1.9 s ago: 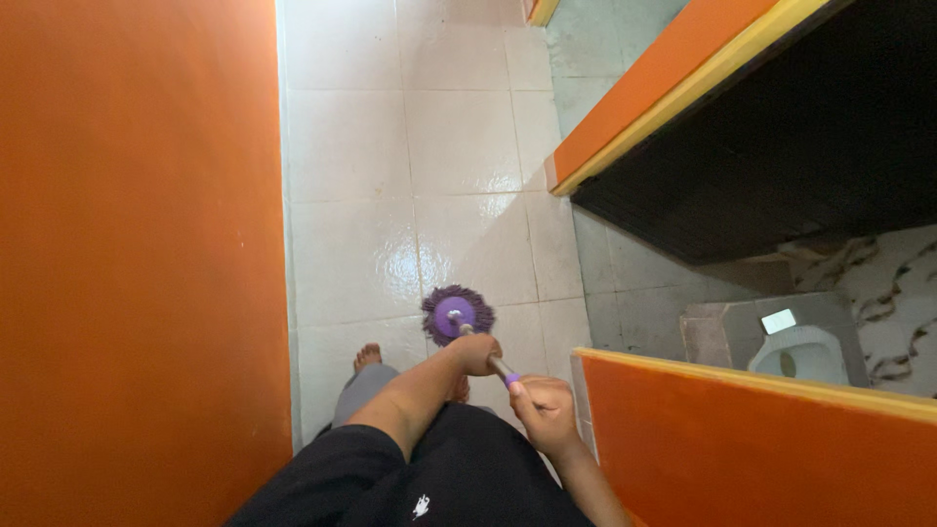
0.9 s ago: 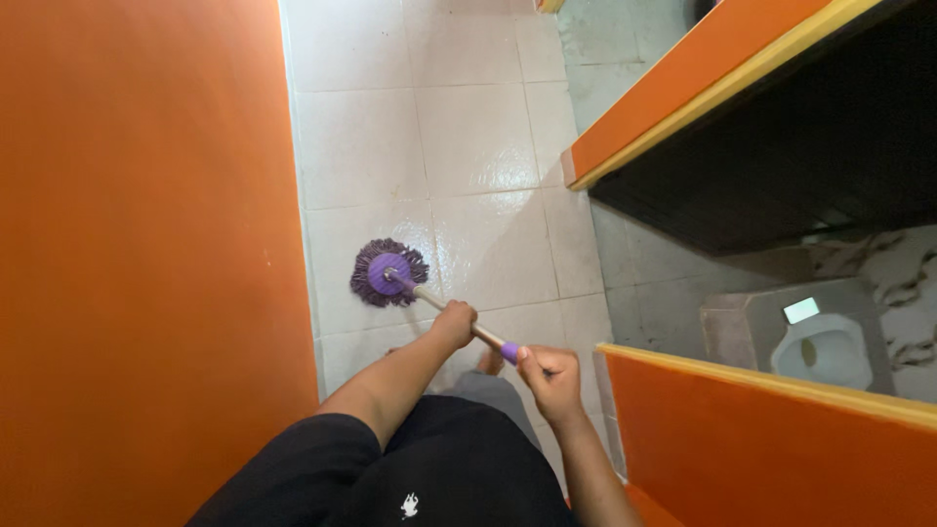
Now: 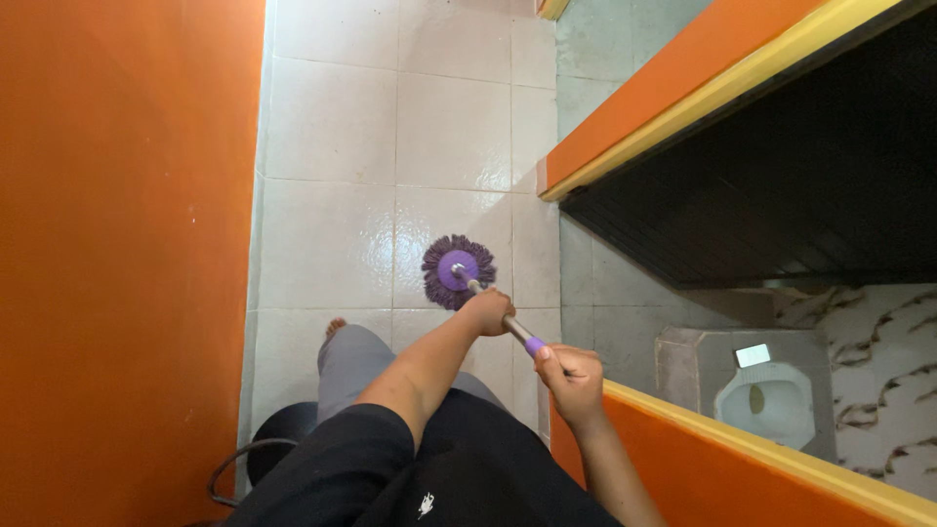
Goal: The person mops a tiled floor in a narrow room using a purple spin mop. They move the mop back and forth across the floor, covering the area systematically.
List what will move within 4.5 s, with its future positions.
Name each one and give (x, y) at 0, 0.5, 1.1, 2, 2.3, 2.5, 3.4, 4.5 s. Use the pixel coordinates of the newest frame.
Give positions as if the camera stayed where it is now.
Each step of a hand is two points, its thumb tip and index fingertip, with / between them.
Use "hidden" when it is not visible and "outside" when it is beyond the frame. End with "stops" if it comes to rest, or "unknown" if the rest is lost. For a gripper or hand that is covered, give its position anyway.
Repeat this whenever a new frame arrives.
purple spin mop: (464, 275) (363, 196) (333, 170) (495, 191) (459, 179) (398, 152) (352, 110) (475, 129)
left hand: (508, 328)/(505, 323) (436, 285)/(431, 264) (439, 269)/(429, 255) (527, 264)/(520, 258) (505, 255)/(497, 252) (468, 239)/(461, 235) (450, 200)/(445, 178) (518, 197)/(508, 195)
right hand: (545, 348)/(547, 378) (471, 296)/(474, 322) (444, 240)/(442, 272) (506, 247)/(537, 262) (516, 238)/(533, 260) (499, 215)/(494, 245) (459, 169)/(470, 206) (532, 142)/(546, 170)

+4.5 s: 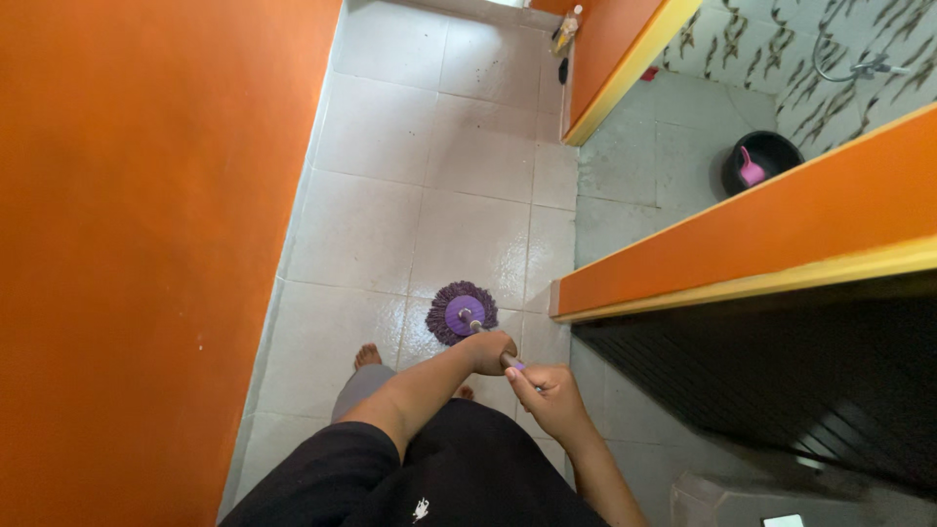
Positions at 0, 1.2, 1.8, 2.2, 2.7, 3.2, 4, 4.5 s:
purple spin mop: (468, 318) (353, 224) (501, 268) (497, 267) (402, 190) (360, 134) (486, 223) (516, 244)
left hand: (511, 372)/(503, 366) (448, 303)/(431, 293) (547, 329)/(539, 321) (537, 330)/(528, 326) (449, 293)/(448, 287) (410, 238)/(409, 226) (561, 301)/(553, 292) (569, 301)/(570, 298)
right hand: (513, 372)/(525, 402) (454, 293)/(454, 322) (534, 298)/(558, 321) (552, 309)/(571, 333) (468, 293)/(482, 314) (407, 230)/(424, 246) (575, 235)/(592, 271) (572, 225)/(574, 251)

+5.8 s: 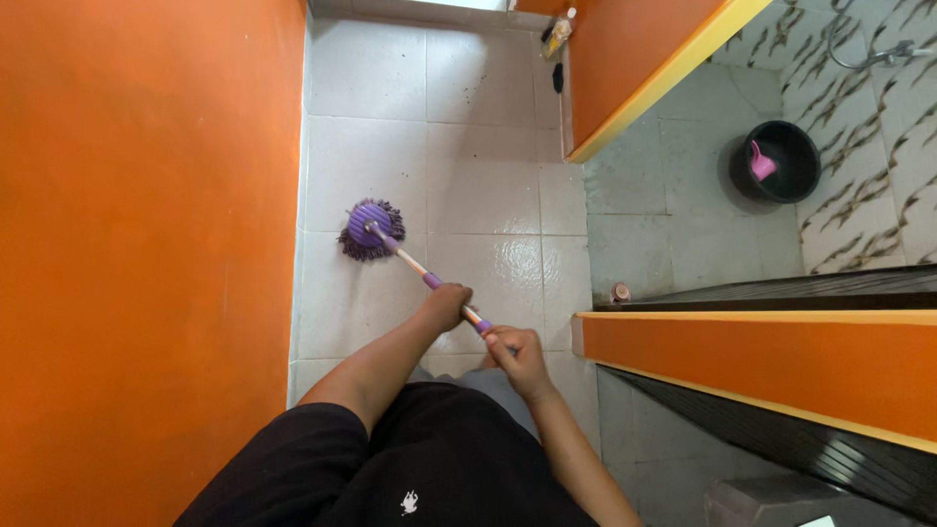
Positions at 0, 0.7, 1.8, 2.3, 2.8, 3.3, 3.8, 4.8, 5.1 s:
purple spin mop: (381, 234) (545, 317) (445, 217) (429, 203) (422, 196) (426, 193) (427, 197) (397, 161) (407, 161)
left hand: (473, 309)/(465, 306) (614, 359)/(611, 351) (522, 237)/(537, 222) unknown
right hand: (491, 339)/(496, 360) (631, 334)/(657, 360) (563, 267)/(564, 293) (551, 240)/(552, 273) (547, 232)/(551, 266) (541, 240)/(540, 269) (540, 248)/(540, 282) (511, 267)/(522, 278) (541, 242)/(545, 255)

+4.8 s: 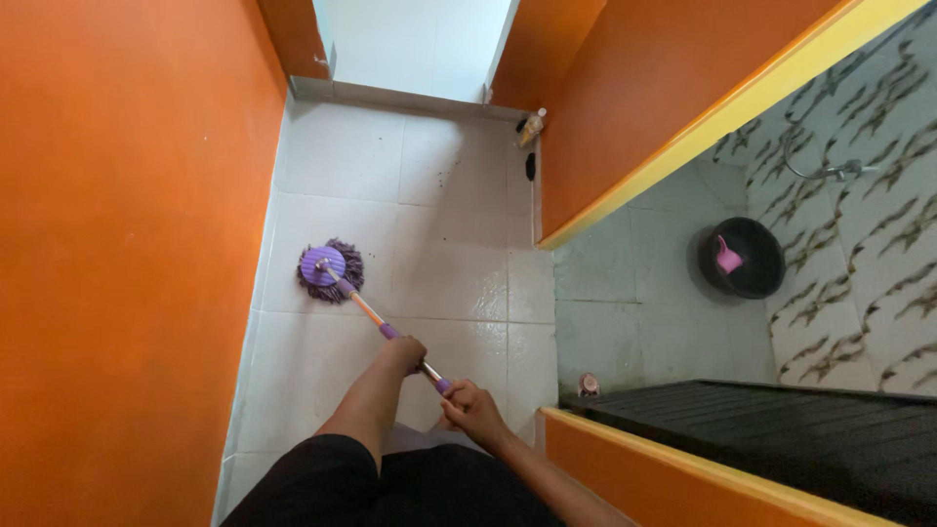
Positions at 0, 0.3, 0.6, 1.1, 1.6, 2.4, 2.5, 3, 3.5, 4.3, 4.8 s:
purple spin mop: (337, 277) (345, 281) (415, 323) (486, 366) (386, 300) (298, 239) (312, 248) (494, 329) (525, 331) (362, 223) (365, 218)
left hand: (420, 370)/(417, 365) (447, 361)/(445, 353) (524, 382)/(523, 375) (553, 415)/(542, 408) (468, 365)/(457, 358) (418, 326)/(415, 320) (440, 331)/(436, 325) (579, 392)/(570, 383) (583, 391)/(579, 385) (435, 296)/(431, 293) (452, 300)/(447, 292)
right hand: (444, 404)/(455, 416) (475, 380)/(480, 392) (563, 387)/(571, 410) (563, 402)/(583, 434) (503, 347)/(499, 384) (454, 316)/(443, 347) (484, 320)/(475, 352) (623, 364)/(630, 401) (628, 371)/(623, 394) (457, 284)/(449, 291) (465, 286)/(471, 300)

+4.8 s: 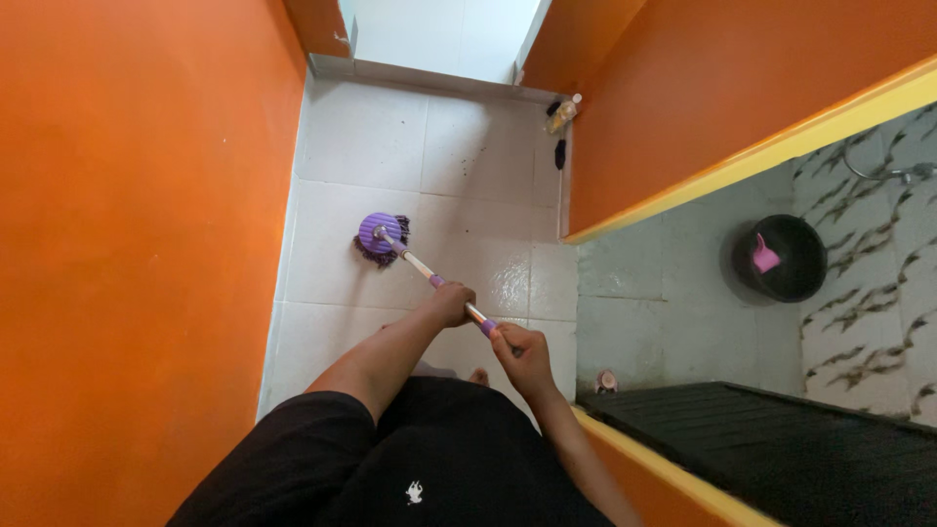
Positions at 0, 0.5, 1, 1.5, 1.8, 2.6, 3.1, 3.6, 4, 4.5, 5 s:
purple spin mop: (389, 240) (466, 283) (511, 318) (468, 296) (420, 254) (342, 194) (459, 275) (513, 301) (461, 257) (372, 179) (357, 157)
left hand: (475, 317)/(470, 309) (546, 342)/(532, 339) (566, 371)/(555, 367) (529, 361)/(522, 355) (497, 325)/(491, 319) (434, 292)/(428, 281) (552, 349)/(537, 339) (590, 359)/(578, 355) (544, 343)/(535, 335) (452, 264)/(449, 261) (449, 250)/(446, 245)
right hand: (493, 331)/(499, 345) (606, 367)/(595, 380) (606, 382)/(600, 395) (589, 378)/(576, 392) (539, 338)/(531, 353) (456, 296)/(446, 322) (595, 338)/(592, 371) (654, 332)/(650, 367) (615, 325)/(610, 356) (484, 252)/(486, 277) (475, 239)/(481, 262)

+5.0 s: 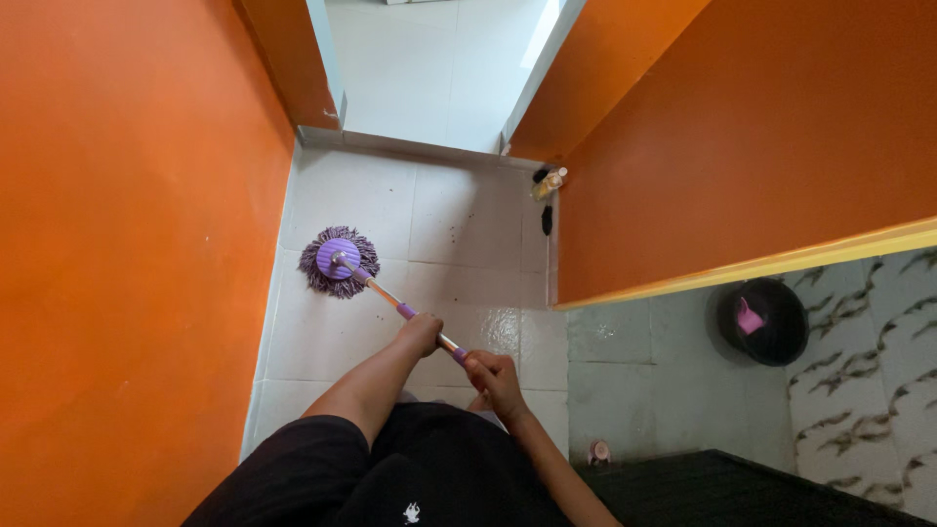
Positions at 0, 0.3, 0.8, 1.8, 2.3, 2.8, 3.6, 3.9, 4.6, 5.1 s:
purple spin mop: (347, 265) (408, 304) (515, 358) (354, 218) (348, 216) (462, 295) (498, 309) (442, 264) (365, 199) (402, 227)
left hand: (441, 344)/(437, 338) (513, 368)/(507, 362) (601, 418)/(588, 412) (424, 297)/(422, 300) (448, 308)/(439, 295) (555, 362)/(542, 353) (564, 376)/(552, 369) (515, 343)/(506, 339) (438, 291)/(437, 286) (495, 322)/(486, 314)
right hand: (470, 364)/(476, 386) (564, 382)/(573, 411) (654, 404)/(668, 445) (439, 309)/(451, 335) (465, 301)/(459, 321) (603, 339)/(603, 369) (632, 354)/(632, 391) (572, 331)/(572, 361) (467, 277)/(468, 302) (535, 304)/(538, 332)

